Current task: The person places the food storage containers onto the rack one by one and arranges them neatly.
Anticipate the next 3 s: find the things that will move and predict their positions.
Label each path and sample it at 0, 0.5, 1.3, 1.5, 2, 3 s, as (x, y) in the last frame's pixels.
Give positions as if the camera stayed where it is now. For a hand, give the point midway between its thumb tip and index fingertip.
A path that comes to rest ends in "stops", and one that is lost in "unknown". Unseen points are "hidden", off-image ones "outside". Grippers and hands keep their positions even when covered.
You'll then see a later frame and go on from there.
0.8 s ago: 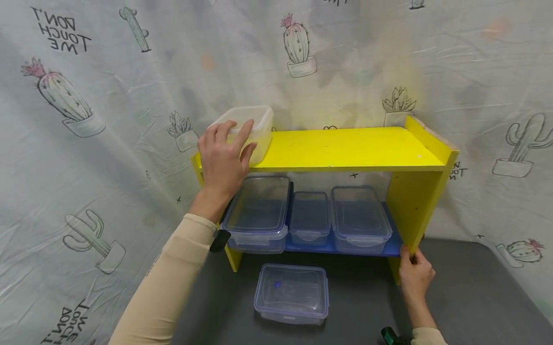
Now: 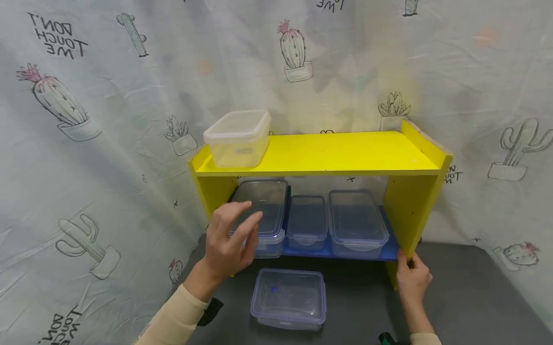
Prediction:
clear container with blue-rimmed lid and blue vent: (289, 299) (289, 299) (289, 299) (286, 301) (282, 306) (280, 315)
left hand: (254, 218) (258, 270) (259, 275) (258, 276) (252, 286) (251, 322)

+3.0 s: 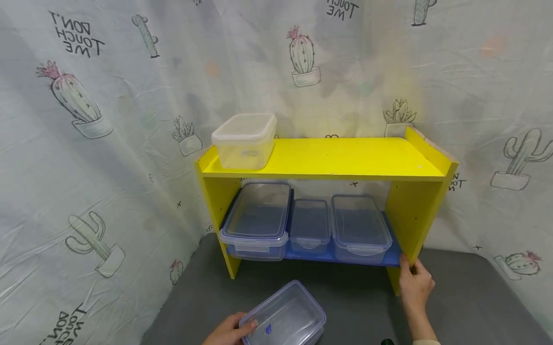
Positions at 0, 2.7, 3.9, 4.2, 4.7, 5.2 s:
clear container with blue-rimmed lid and blue vent: (285, 317) (296, 294) (303, 219) (305, 209) (311, 191) (313, 175)
left hand: (253, 325) (252, 306) (254, 241) (257, 231) (264, 208) (266, 186)

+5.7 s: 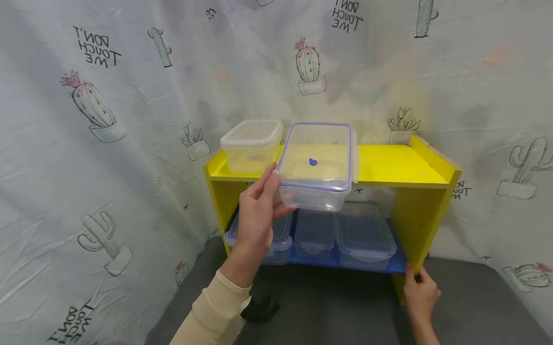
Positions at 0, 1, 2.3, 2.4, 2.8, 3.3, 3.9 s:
clear container with blue-rimmed lid and blue vent: (317, 166) (319, 159) (322, 155) (321, 152) stops
left hand: (273, 168) (279, 151) (318, 166) (319, 164) (318, 158) (300, 167) (223, 219)

